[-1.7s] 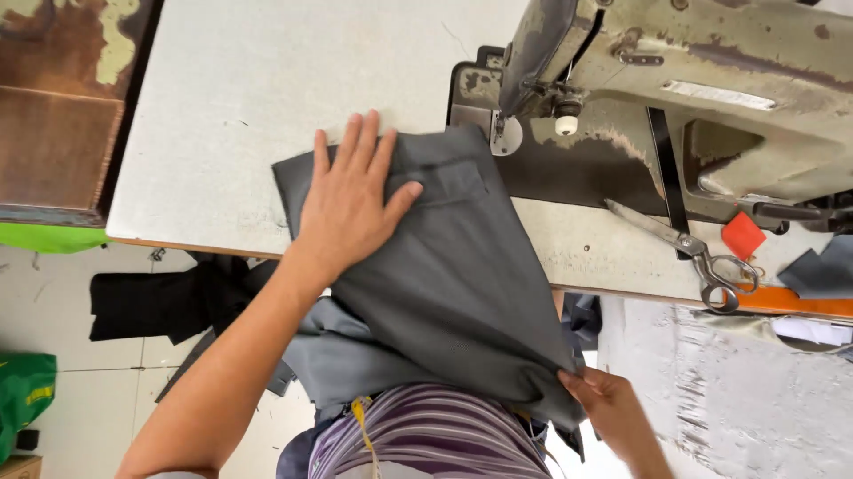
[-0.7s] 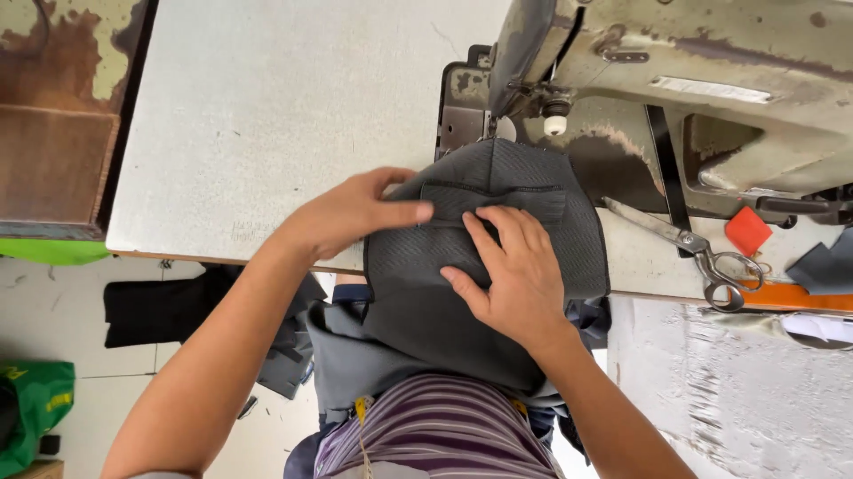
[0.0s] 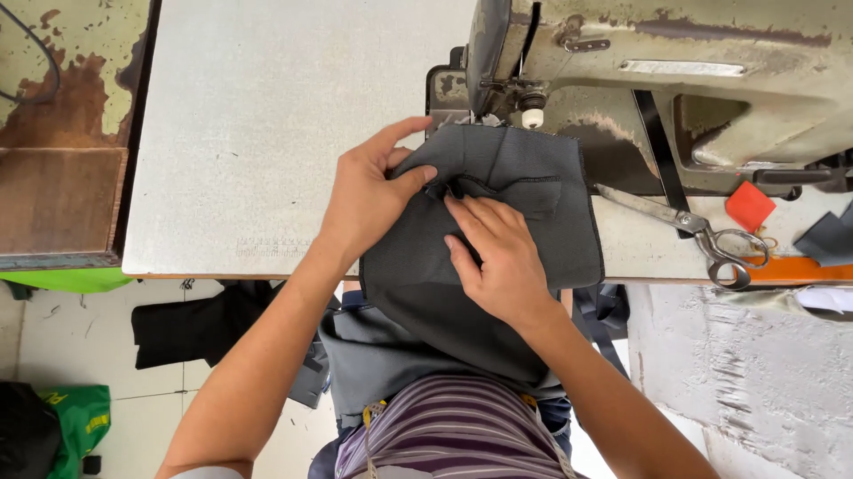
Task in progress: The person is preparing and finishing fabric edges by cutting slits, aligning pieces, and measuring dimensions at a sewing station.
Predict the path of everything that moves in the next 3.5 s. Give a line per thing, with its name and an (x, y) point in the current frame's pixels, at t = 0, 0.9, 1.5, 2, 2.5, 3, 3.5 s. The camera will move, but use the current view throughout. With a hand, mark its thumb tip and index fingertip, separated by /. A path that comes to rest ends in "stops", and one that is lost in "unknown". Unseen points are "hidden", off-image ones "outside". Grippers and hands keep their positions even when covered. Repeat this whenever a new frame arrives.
gray trouser fabric panel: (473, 239) (470, 257) (470, 246) (472, 250) (474, 247) (455, 241) (411, 238)
left hand: (425, 179)/(426, 128) (445, 197)/(449, 190) (441, 185)/(439, 176) (425, 184)/(427, 175) (413, 194)/(426, 190) (389, 194)/(403, 175) (474, 238)/(490, 216)
right hand: (449, 237)/(447, 201) (444, 203)/(440, 205) (432, 194)/(432, 209) (430, 199)/(429, 198) (434, 213)/(434, 202) (504, 178)/(549, 136) (482, 164)/(483, 156)

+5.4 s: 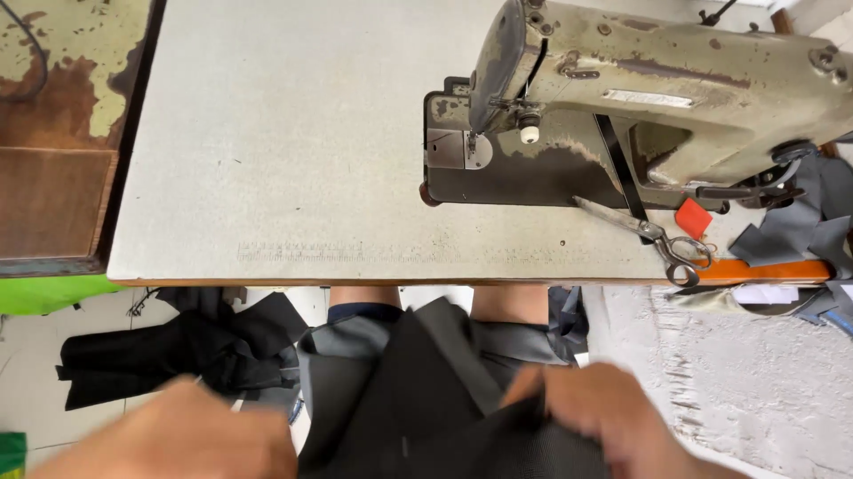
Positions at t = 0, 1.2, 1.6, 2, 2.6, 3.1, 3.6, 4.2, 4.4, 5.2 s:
gray trouser fabric panel: (433, 399) (399, 244) (386, 238) (385, 237) (383, 236) (383, 227) (383, 228) (386, 234) (385, 230) (388, 225)
right hand: (525, 413)/(507, 395) (451, 309)/(457, 321) (438, 302)/(443, 259) (421, 296)/(423, 264) (455, 235)/(463, 211) (450, 240)/(447, 197) (436, 239)/(449, 202) (435, 239)/(455, 208) (440, 236)/(455, 204) (497, 158)/(494, 151)

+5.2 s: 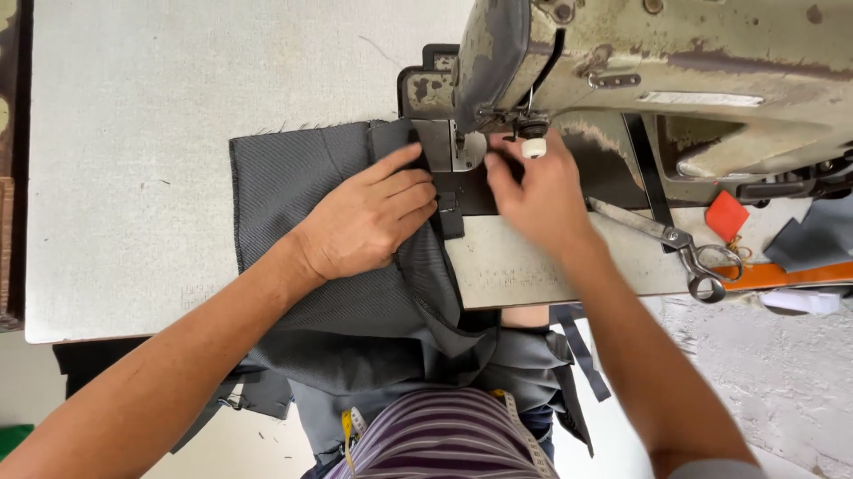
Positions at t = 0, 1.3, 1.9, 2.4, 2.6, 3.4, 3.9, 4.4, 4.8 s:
left hand: (429, 210)/(434, 209) (429, 185)/(439, 192) (415, 194)/(435, 192) (410, 198)/(432, 198) (408, 197)/(432, 199) (416, 191)/(433, 196) (409, 194)/(436, 194) (412, 192)/(436, 195) (418, 185)/(437, 191)
right hand: (492, 163)/(488, 154) (460, 226)/(450, 213) (461, 201)/(452, 202) (461, 196)/(452, 198) (456, 187)/(452, 184) (457, 181)/(460, 187) (465, 188)/(456, 182) (455, 178)/(452, 182) (459, 182)/(463, 186)

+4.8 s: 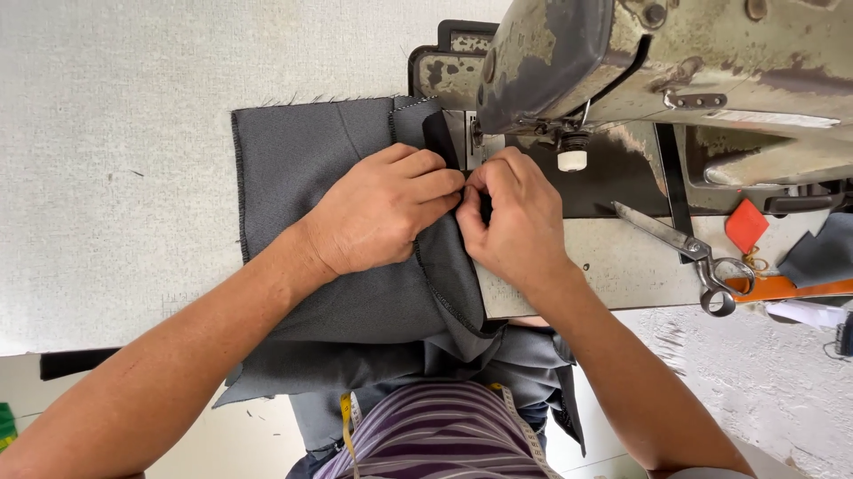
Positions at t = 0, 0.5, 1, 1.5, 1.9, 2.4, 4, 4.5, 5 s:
gray trouser fabric panel: (357, 259) (369, 269) (372, 276) (379, 248) (386, 238) (385, 244) (392, 218) (370, 229) (340, 225)
left hand: (433, 191)/(453, 198) (450, 203)/(452, 209) (452, 214)/(456, 212) (455, 164)/(464, 165) (455, 152)/(465, 155) (453, 151)/(467, 155) (433, 157)/(471, 146) (385, 161)/(438, 122) (325, 158)/(376, 113)
right hand: (475, 185)/(479, 190) (491, 231)/(478, 201) (490, 235)/(471, 195) (519, 119)/(520, 93) (520, 97)/(523, 76) (555, 87)/(556, 72) unknown

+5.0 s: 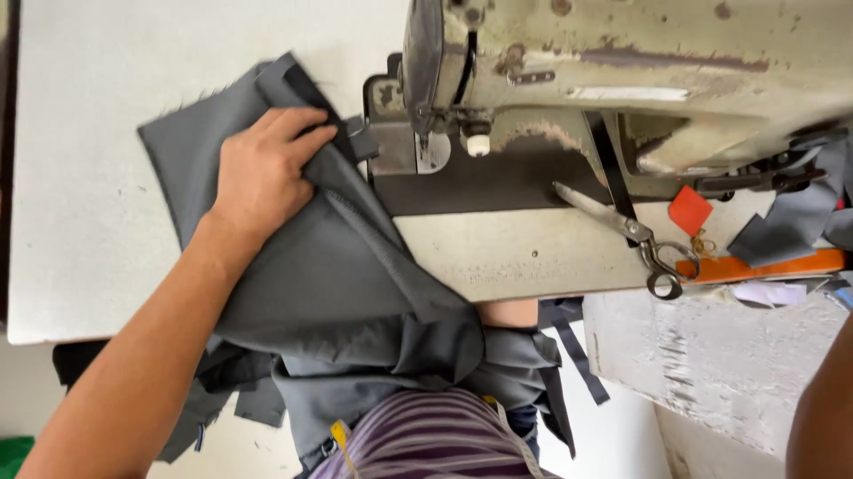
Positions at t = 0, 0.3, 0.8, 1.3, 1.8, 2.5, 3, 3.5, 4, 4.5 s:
gray trouser fabric panel: (307, 226) (255, 272) (251, 274) (217, 271) (214, 266) (217, 266) (211, 269) (247, 269) (240, 270) (223, 277)
metal tailor's scissors: (636, 232) (633, 236) (595, 249) (363, 278) (360, 280) (366, 269) (366, 247) (451, 311) (414, 307) (376, 291)
left hand: (293, 170)/(331, 129) (254, 213)/(288, 178) (252, 222)/(287, 192) (251, 231)/(279, 210) (253, 236)/(276, 206) (254, 235)/(278, 209) (251, 230)/(274, 210) (276, 240)/(318, 191) (265, 245)/(291, 213) (259, 242)/(283, 216)
right hand: (818, 179)/(817, 178) (704, 278)/(693, 246) (639, 303)/(633, 249) (420, 335)/(388, 281) (422, 306)/(397, 293) (409, 322)/(396, 270) (398, 300)/(392, 252) (484, 374)/(478, 315) (463, 333)/(433, 316) (396, 345)/(396, 287)

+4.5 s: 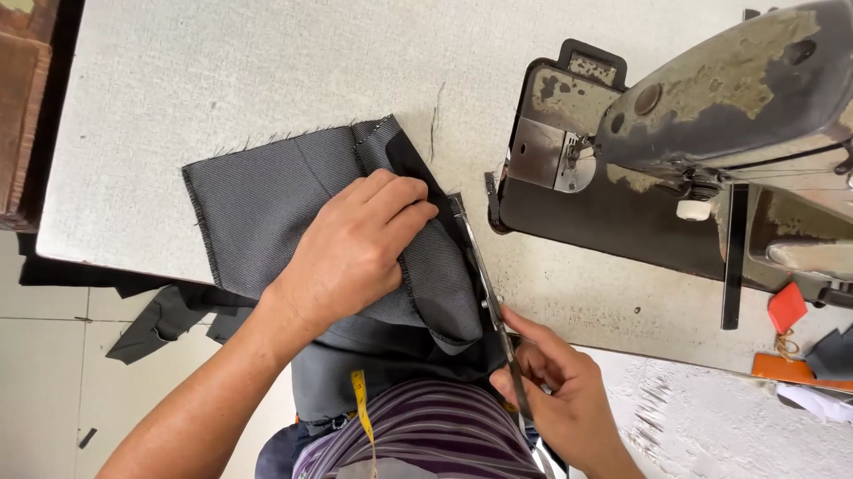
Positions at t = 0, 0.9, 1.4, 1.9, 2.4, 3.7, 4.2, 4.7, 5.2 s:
gray trouser fabric panel: (340, 253) (339, 255) (343, 255) (224, 180) (230, 111) (472, 132) (451, 160) (461, 168) (460, 143)
metal tailor's scissors: (494, 313) (496, 307) (495, 290) (521, 256) (660, 334) (707, 260) stops
left hand: (386, 222)/(429, 204) (389, 220)/(429, 208) (386, 221)/(432, 207) (201, 54)/outside (310, 23)/outside (535, 38)/outside (247, 214)/(205, 122) (477, 234)/(480, 234) (486, 183)/(472, 196)
right hand: (494, 373)/(503, 307) (502, 370)/(505, 305) (499, 351)/(502, 286) (538, 329)/(526, 269) (651, 393)/(668, 343) (469, 292)/(505, 229) (495, 301)/(582, 243) (540, 284)/(572, 258) (575, 203)/(624, 184)

